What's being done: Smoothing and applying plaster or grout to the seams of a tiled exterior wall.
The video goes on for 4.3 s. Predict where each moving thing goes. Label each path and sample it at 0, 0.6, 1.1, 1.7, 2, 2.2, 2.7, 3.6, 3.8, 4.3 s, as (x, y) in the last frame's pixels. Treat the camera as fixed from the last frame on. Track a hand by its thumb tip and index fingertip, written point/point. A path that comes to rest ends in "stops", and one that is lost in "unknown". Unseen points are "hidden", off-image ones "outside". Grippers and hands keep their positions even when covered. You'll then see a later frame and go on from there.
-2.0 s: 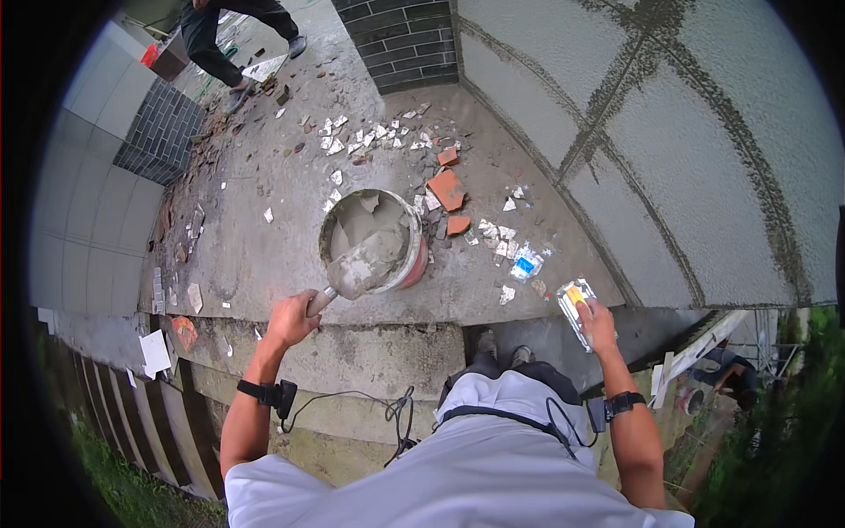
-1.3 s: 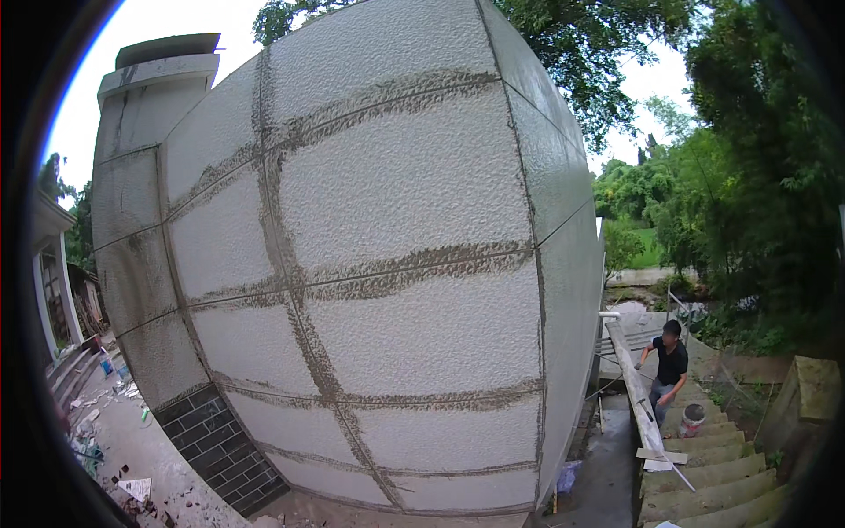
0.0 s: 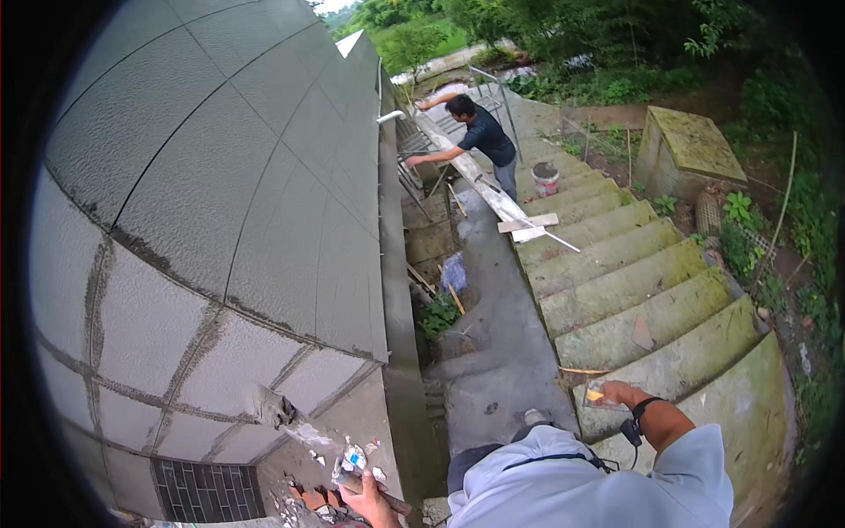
metal trowel with wooden handle: (317, 438) (367, 408) (411, 388) (503, 399) (520, 402) (537, 392) (555, 395) (569, 384) (568, 379) (580, 380)
yellow-handled plastering float: (601, 393) (639, 412) (676, 424) (697, 312) (694, 304) (690, 315) (704, 321) (702, 328) (698, 325) (624, 275)
left hand: (365, 467)/(352, 463) (401, 449)/(389, 452) (442, 434)/(429, 437) (560, 423)/(547, 432) (579, 421)/(565, 435) (595, 408)/(583, 425) (611, 411)/(597, 424) (623, 407)/(608, 418) (621, 400)/(608, 413) (635, 398)/(603, 397)
right hand: (594, 408)/(603, 401) (628, 418)/(637, 416) (666, 427)/(673, 424) (690, 318)/(693, 312) (689, 309)/(692, 304) (686, 323)/(685, 315) (701, 327)/(701, 321) (698, 335)/(699, 327) (694, 331)/(695, 325) (630, 285)/(606, 256)

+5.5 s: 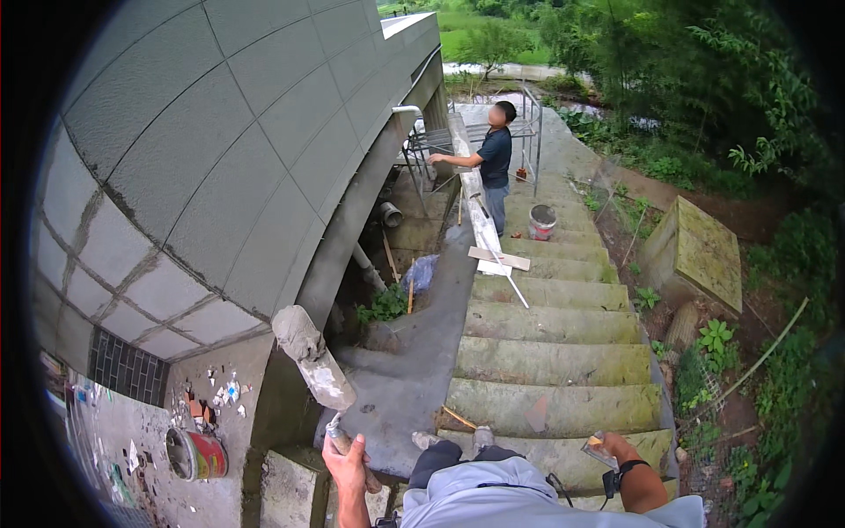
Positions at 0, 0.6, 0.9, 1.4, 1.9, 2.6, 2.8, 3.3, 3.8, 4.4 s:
yellow-handled plastering float: (601, 447) (546, 403) (550, 410) (555, 421) (560, 431) (561, 433) (560, 433) (560, 434) (558, 430) hidden
left hand: (359, 438)/(345, 432) (361, 445)/(341, 429) (357, 447)/(337, 431) (361, 444)/(339, 428) (363, 453)/(350, 450) (360, 450)/(347, 448) (362, 449)/(348, 447) (363, 451)/(350, 446) (362, 450)/(348, 447) (367, 444)/(348, 430)
right hand: (585, 450)/(594, 441) (545, 408)/(547, 401) (553, 416)/(552, 408) (561, 430)/(559, 426) (551, 431)/(553, 421) (550, 437)/(556, 427) (548, 435)/(555, 426) (547, 437)/(553, 427) (545, 433)/(550, 424) (553, 423)/(550, 424)

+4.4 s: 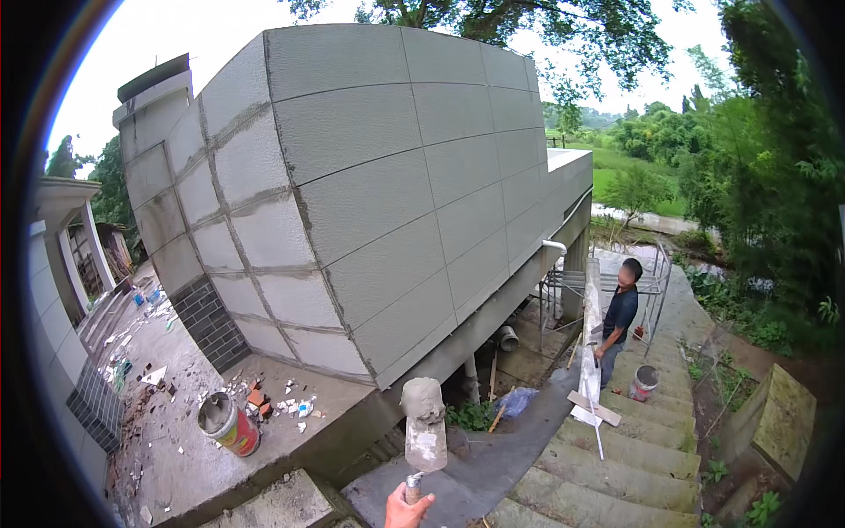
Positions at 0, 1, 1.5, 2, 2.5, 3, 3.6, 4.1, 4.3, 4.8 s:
left hand: (429, 497)/(420, 481) (429, 501)/(421, 482) (432, 500)/(423, 481) (429, 500)/(419, 479) (429, 503)/(420, 495) (428, 501)/(414, 499) (429, 498)/(416, 497) (430, 499)/(421, 482) stops

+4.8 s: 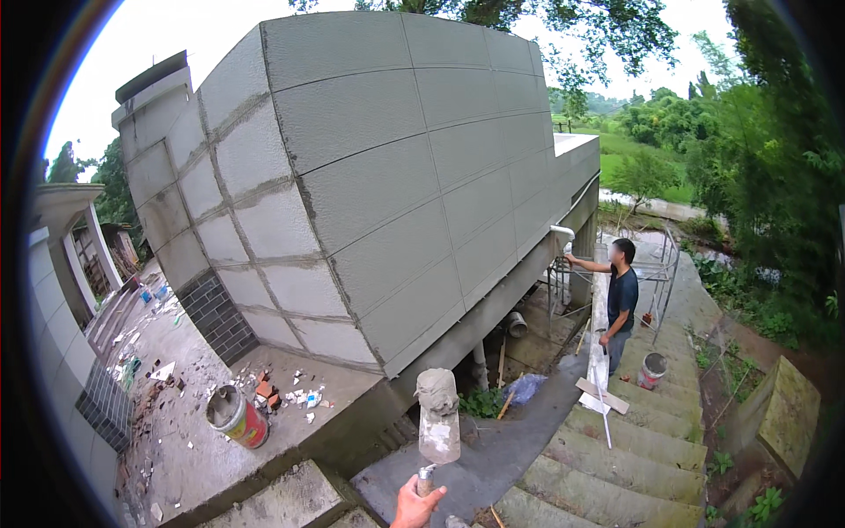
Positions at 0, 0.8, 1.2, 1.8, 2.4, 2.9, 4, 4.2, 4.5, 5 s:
metal trowel with wooden handle: (438, 440) (438, 439) (441, 439) (440, 440) (439, 436) (437, 437) (426, 440) (428, 444) (420, 448) (424, 441)
yellow-handled plastering float: hidden hidden hidden hidden outside (605, 493) (758, 329) (768, 337) (775, 328) (730, 344)
left hand: (441, 487)/(432, 474) (440, 487)/(431, 469) (439, 489)/(430, 471) (438, 489)/(430, 471) (445, 488)/(436, 481) (447, 486)/(433, 484) (437, 491)/(425, 490) (438, 492)/(427, 488) (434, 494)/(423, 475) (439, 486)/(426, 484)
right hand: outside outside outside outside outside (608, 493)/(609, 486) (758, 381)/(785, 280) (771, 358)/(803, 261) (800, 333)/(834, 249) (750, 410)/(802, 347)

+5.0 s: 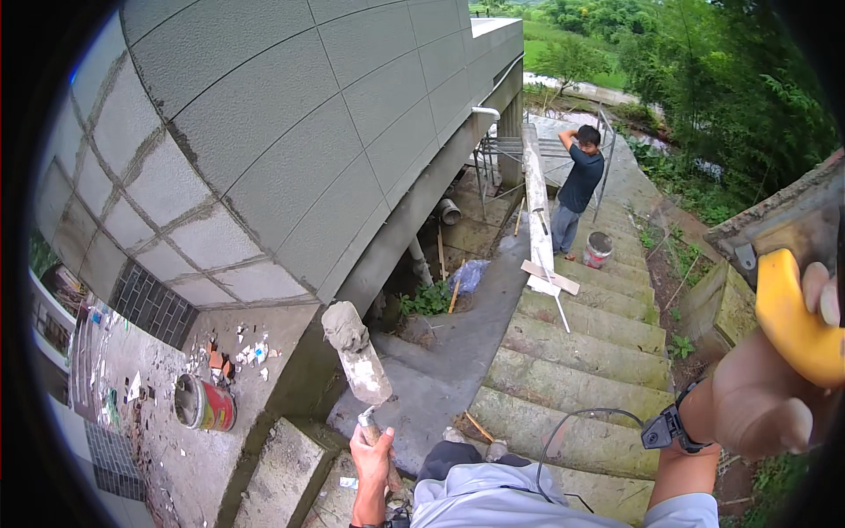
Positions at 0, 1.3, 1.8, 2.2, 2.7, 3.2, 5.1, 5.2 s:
metal trowel with wooden handle: (366, 376) (360, 320) (344, 337) (331, 329) (336, 306) (333, 282) (299, 280) (299, 284)
yellow-handled plastering float: (786, 277) hidden (482, 293) (477, 284) (490, 277) (458, 262) (268, 159) (265, 161)
left hand: (397, 426)/(384, 427) (391, 352)/(375, 345) (383, 368)/(367, 363) (371, 355)/(350, 353) (371, 333)/(353, 329) (361, 308)/(355, 314) (328, 302)/(317, 309) (329, 308)/(318, 316)

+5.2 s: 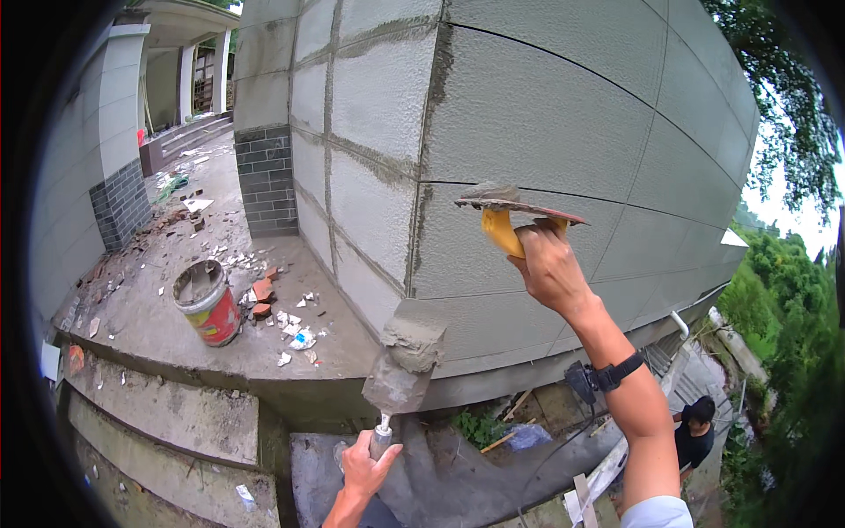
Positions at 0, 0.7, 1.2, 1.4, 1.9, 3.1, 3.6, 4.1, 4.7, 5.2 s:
metal trowel with wooden handle: (399, 381) (330, 407) (346, 410) (350, 407) (348, 406) (466, 409) (456, 371) (421, 351) (397, 386) (413, 387)
yellow-handled plastering float: (515, 218) (465, 179) (500, 184) (505, 175) (537, 175) (524, 419) (516, 377) (554, 321) (572, 224) (569, 257)
left hand: (404, 444)/(383, 434) (349, 456)/(338, 454) (360, 457)/(349, 455) (362, 455)/(351, 451) (362, 454)/(347, 448) (457, 462)/(445, 462) (456, 427)/(438, 422) (423, 412)/(406, 414) (392, 439)/(383, 432) (402, 439)/(393, 433)
right hand: (515, 257)/(523, 239) (454, 207)/(472, 195) (494, 206)/(510, 196) (500, 198)/(516, 188) (532, 197)/(547, 189) (544, 398)/(527, 407) (517, 377)/(528, 366) (560, 307)/(561, 315) (582, 211)/(581, 220) (575, 240)/(576, 251)

